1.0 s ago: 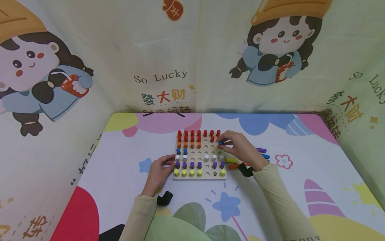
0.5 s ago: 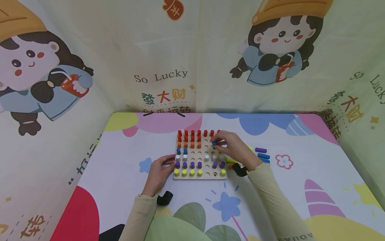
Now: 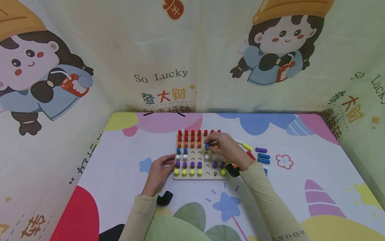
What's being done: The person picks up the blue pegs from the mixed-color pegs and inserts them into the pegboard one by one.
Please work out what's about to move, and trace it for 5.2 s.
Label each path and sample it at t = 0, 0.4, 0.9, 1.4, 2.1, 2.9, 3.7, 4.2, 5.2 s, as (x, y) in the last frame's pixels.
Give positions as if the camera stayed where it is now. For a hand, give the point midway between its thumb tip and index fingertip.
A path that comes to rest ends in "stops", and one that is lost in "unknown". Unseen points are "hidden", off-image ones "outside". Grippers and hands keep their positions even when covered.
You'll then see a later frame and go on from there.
blue wooden peg: (208, 145) (202, 146) (198, 148) (194, 149) stops
right hand: (206, 148) (200, 149) (196, 150) (192, 152) (190, 153) (198, 151) (219, 152) (231, 153) (253, 156)

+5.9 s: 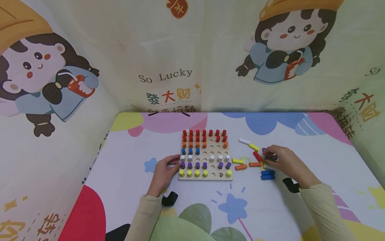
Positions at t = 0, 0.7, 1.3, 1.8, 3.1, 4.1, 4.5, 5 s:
blue wooden peg: hidden (271, 160) (270, 157) (262, 151) (238, 146) (225, 145) (220, 145) (214, 146)
right hand: (265, 161) (267, 163) (266, 160) (260, 155) (238, 148) (225, 147) (220, 147) (213, 148)

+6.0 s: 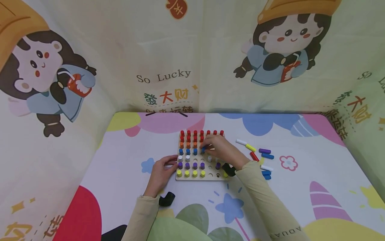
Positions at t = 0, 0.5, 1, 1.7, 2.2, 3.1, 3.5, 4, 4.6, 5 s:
right hand: (202, 152) (201, 154) (201, 154) (201, 154) (202, 153) (222, 156) (233, 157) (243, 158) (254, 165) (258, 171)

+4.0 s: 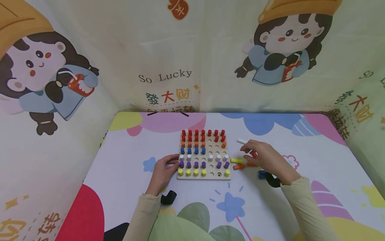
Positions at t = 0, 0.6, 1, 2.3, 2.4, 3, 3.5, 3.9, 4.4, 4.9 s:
blue wooden peg: (262, 173) (262, 173) (262, 173) (264, 172) (264, 172) (262, 169) (258, 163) (254, 159) (248, 154) (242, 151)
right hand: (244, 158) (255, 164) (259, 170) (262, 176) (262, 176) (262, 174) (258, 168) (254, 164) (248, 159) (241, 156)

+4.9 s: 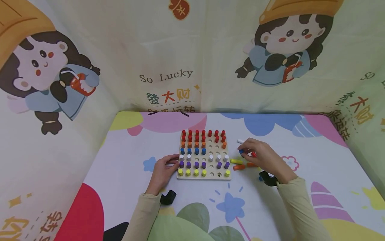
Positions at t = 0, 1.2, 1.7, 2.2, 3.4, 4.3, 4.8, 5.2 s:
blue wooden peg: (242, 151) (226, 148) (221, 147) (217, 147) (211, 150) stops
right hand: (241, 156) (226, 150) (222, 149) (217, 149) (211, 152) stops

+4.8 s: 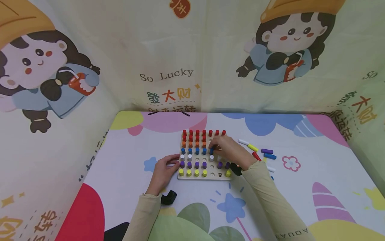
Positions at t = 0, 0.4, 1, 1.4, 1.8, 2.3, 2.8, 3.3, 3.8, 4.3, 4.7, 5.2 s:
right hand: (211, 154) (211, 154) (215, 153) (223, 154) (233, 153) (244, 154) (254, 155) (262, 156) (265, 158) (267, 161) (266, 159) (263, 158)

